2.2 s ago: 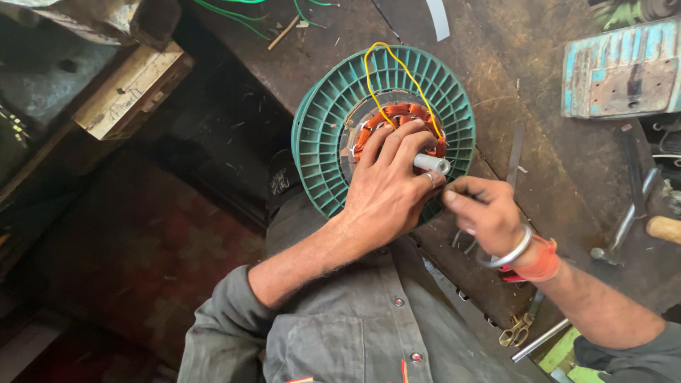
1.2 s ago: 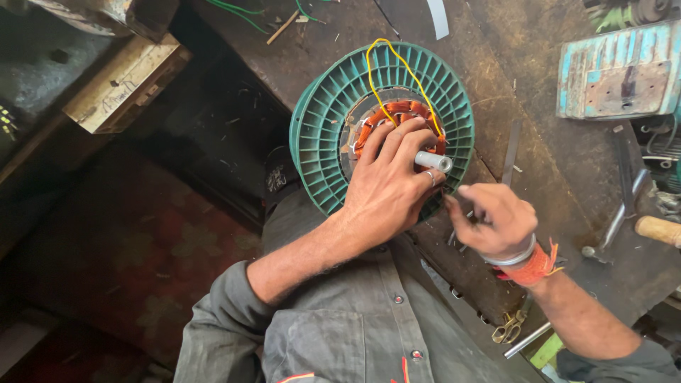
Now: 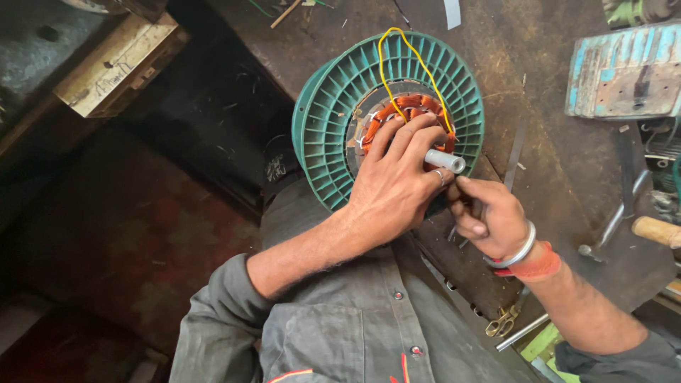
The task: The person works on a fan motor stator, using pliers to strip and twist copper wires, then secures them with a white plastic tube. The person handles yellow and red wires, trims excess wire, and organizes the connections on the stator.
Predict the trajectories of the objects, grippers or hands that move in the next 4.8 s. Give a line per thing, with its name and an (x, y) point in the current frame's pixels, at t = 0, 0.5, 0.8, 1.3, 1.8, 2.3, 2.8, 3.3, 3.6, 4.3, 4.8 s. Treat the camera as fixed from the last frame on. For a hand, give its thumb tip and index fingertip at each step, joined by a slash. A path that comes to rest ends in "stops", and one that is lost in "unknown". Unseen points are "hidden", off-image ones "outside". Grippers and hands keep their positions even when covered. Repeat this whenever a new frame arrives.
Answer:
fan stator with copper windings: (403, 133) (406, 132) (408, 131) (406, 137) (408, 132) (415, 135) (422, 143) (426, 148) (427, 146) (434, 145) (429, 151)
green plastic spool: (389, 123) (392, 122) (395, 121) (392, 128) (393, 124) (400, 126) (407, 135) (409, 140) (410, 138) (415, 139) (411, 144)
dark metal cutting pliers: (458, 236) (458, 236) (458, 236) (458, 236) (458, 236) (458, 236) (458, 236) (458, 236) (460, 248) (440, 257) (437, 256)
left hand: (434, 189)/(449, 169) (437, 187)/(452, 167) (437, 189)/(452, 170) (437, 190)/(452, 171) (436, 190)/(448, 169) (442, 196)/(447, 173) (449, 200)/(455, 182) (458, 199)/(470, 185) (460, 196)/(474, 182) (462, 185)/(472, 179) (458, 195)/(470, 186)
right hand: (465, 187)/(453, 194) (461, 188)/(467, 180) (457, 198)/(462, 190) (450, 198)/(458, 188) (457, 192)/(469, 192) (460, 195)/(494, 194) (481, 196)/(489, 179) (445, 246)/(471, 247) (449, 257)/(447, 253) (447, 290)/(427, 258) (450, 283)/(426, 255)

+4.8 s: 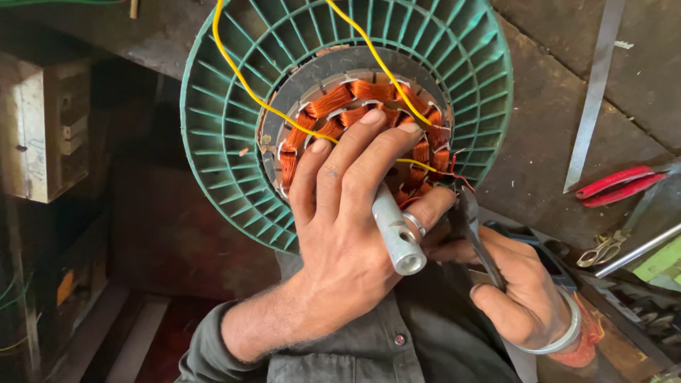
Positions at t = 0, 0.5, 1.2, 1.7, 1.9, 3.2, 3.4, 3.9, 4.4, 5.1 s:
fan stator with copper windings: (362, 144) (365, 142) (372, 151) (541, 187) stops
green plastic spool: (347, 119) (350, 120) (356, 125) (498, 161) stops
yellow lead wire: (220, 43) (220, 43) (220, 43) (220, 43) (220, 43) (220, 43) (220, 43) outside (448, 294) (439, 251)
red lead wire: (458, 176) (458, 176) (458, 176) (458, 176) (458, 176) (458, 176) (290, 222) (395, 257) (421, 243) (423, 230)
dark metal cutting pliers: (472, 229) (471, 228) (472, 219) (534, 145) (539, 116) hidden hidden hidden (539, 136) (539, 136)
left hand: (430, 212)/(445, 196) (435, 216)/(450, 194) (437, 205)/(454, 193) (426, 317)/(398, 295) (237, 281)/(191, 264) outside/(139, 367) (317, 369)/(262, 357) (393, 365)/(387, 353) (420, 328)/(424, 313) (466, 320)/(451, 309)
right hand: (488, 289)/(444, 256) (487, 284)/(453, 256) (479, 262)/(457, 256) (521, 180)/(541, 169) (519, 154)/(554, 140) (579, 263)/(563, 257) (614, 184)/outside outside outside (472, 287)/(469, 271)

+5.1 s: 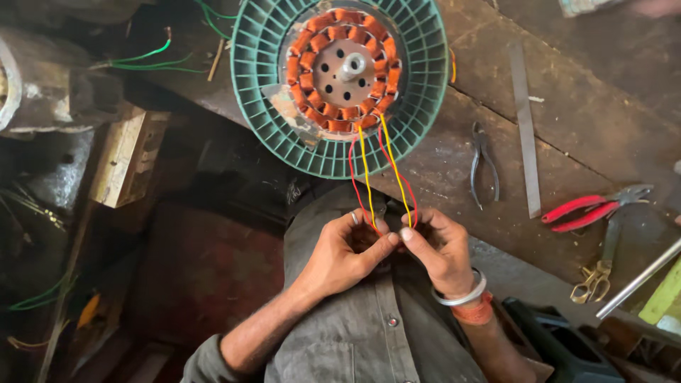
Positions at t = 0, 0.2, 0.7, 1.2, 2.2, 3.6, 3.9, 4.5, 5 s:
yellow lead wire: (396, 232) (395, 233) (389, 233) (392, 232) (396, 228) (393, 223) (393, 224) (397, 226) (361, 185)
red lead wire: (394, 234) (392, 235) (390, 238) (391, 236) (391, 233) (390, 228) (368, 205) (367, 201) (348, 189)
dark metal cutting pliers: (482, 160) (482, 160) (482, 160) (470, 167) (425, 197) (412, 254) (411, 256) (413, 254) (408, 247)
left hand: (393, 241)/(384, 237) (397, 236)/(388, 233) (399, 241)/(397, 242) (396, 242)/(396, 237) (394, 240)/(400, 231) (391, 232)/(390, 223) (389, 232)/(389, 225) (390, 236)/(393, 230) (389, 230)/(388, 226)
right hand: (407, 234)/(405, 223) (409, 234)/(409, 224) (422, 230)/(424, 221) (464, 198)/(477, 184) (406, 223)/(402, 221) (428, 281)/(410, 262) (424, 278)/(409, 271) (426, 281)/(402, 254) (421, 267)/(407, 259)

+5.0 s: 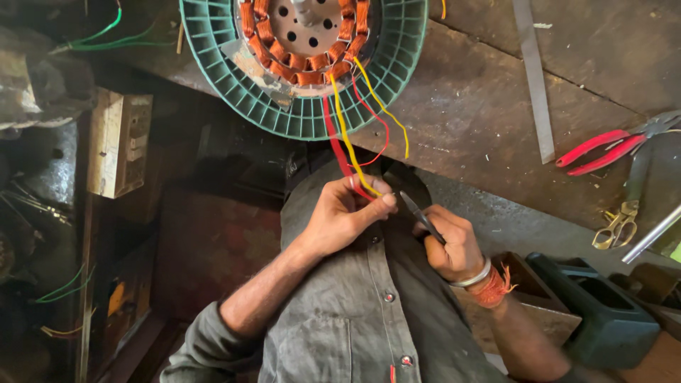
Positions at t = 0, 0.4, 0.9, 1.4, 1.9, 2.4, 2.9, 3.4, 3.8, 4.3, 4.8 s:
fan stator with copper windings: (304, 23) (304, 23) (304, 23) (304, 23) (281, 74) (282, 71) (354, 100) (403, 81) (429, 55) (423, 97) (425, 97)
green plastic spool: (303, 34) (303, 34) (303, 34) (287, 97) (284, 80) (286, 76) (352, 109) (379, 70) (410, 47) (415, 101) (441, 86)
yellow lead wire: (353, 157) (332, 187) stops
red lead wire: (346, 165) (366, 237) stops
dark metal cutting pliers: (420, 216) (488, 171) (530, 165) (556, 179) (558, 193) (558, 193) hidden hidden hidden hidden (555, 35)
red-handled pliers: (615, 147) (615, 147) (615, 147) (615, 147) (615, 147) (615, 147) hidden hidden hidden hidden (646, 62)
orange-yellow wire scrap: (444, 9) (444, 9) (444, 9) (444, 9) (449, 91) (453, 152) (473, 54) hidden hidden hidden hidden
left hand: (391, 200)/(391, 197) (361, 200)/(337, 151) (238, 148)/(254, 114) (200, 114)/(165, 72) (192, 86)/(202, 78) (198, 82)/(226, 92) (263, 93)/(278, 99) (324, 45)/(304, 10) outside (334, 92)/(333, 63) (399, 149)/(415, 115)
right hand: (436, 235)/(420, 229) (480, 187)/(490, 172) (508, 174)/(537, 159) (536, 183)/(543, 185) (382, 30)/outside (472, 165)/(461, 159) (506, 49)/(517, 58) outside outside (539, 5)/outside (523, 104)/(550, 79)

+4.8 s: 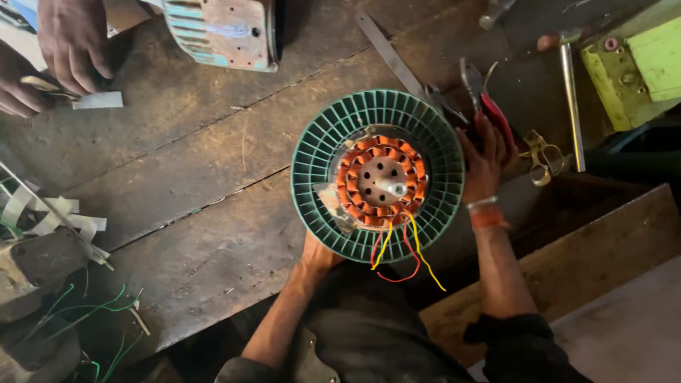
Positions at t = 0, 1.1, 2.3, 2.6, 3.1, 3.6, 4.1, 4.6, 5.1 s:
fan stator with copper windings: (381, 182) (400, 185) (382, 164) (392, 162) (385, 169) (377, 176) (368, 183) stops
green plastic spool: (378, 176) (399, 181) (387, 169) (395, 166) (386, 192) stops
dark metal cutting pliers: (445, 104) (510, 84) hidden hidden hidden hidden hidden hidden hidden
red-handled pliers: (486, 104) (549, 80) (466, 124) stops
steel ruler: (392, 59) (473, 79) (347, 125) stops
left hand: (367, 228)/(366, 202) (376, 213)/(374, 192) (372, 201)/(361, 184) (374, 189)/(364, 176) (400, 232)/(394, 232) (404, 290)/(396, 288) (408, 226)/(404, 230) (455, 194)/(448, 197) (381, 304)/(391, 301)
right hand: (454, 152)/(459, 129) (530, 115)/(542, 107) (466, 166)/(477, 130) (476, 166)/(488, 126) (460, 132)/(471, 109) (467, 118)/(469, 99) (443, 178)/(434, 156) (432, 179)/(423, 157) (430, 187)/(423, 166)

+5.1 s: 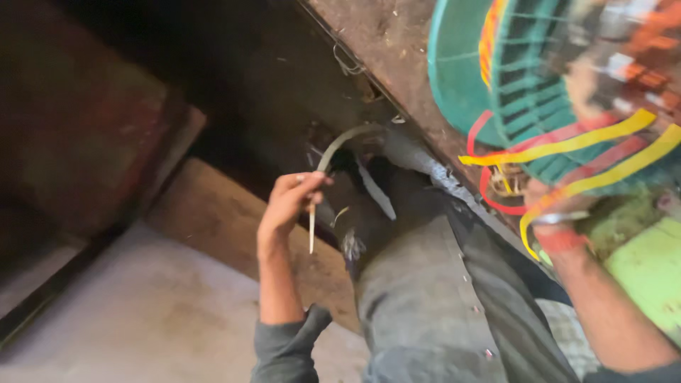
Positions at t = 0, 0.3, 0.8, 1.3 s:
thin white plastic tube: (325, 162) (214, 271) hidden hidden
left hand: (318, 178)/(328, 184) (257, 281)/(280, 265) unknown
right hand: (544, 149)/(573, 121) (541, 169)/(554, 153) (619, 245)/(630, 250) outside

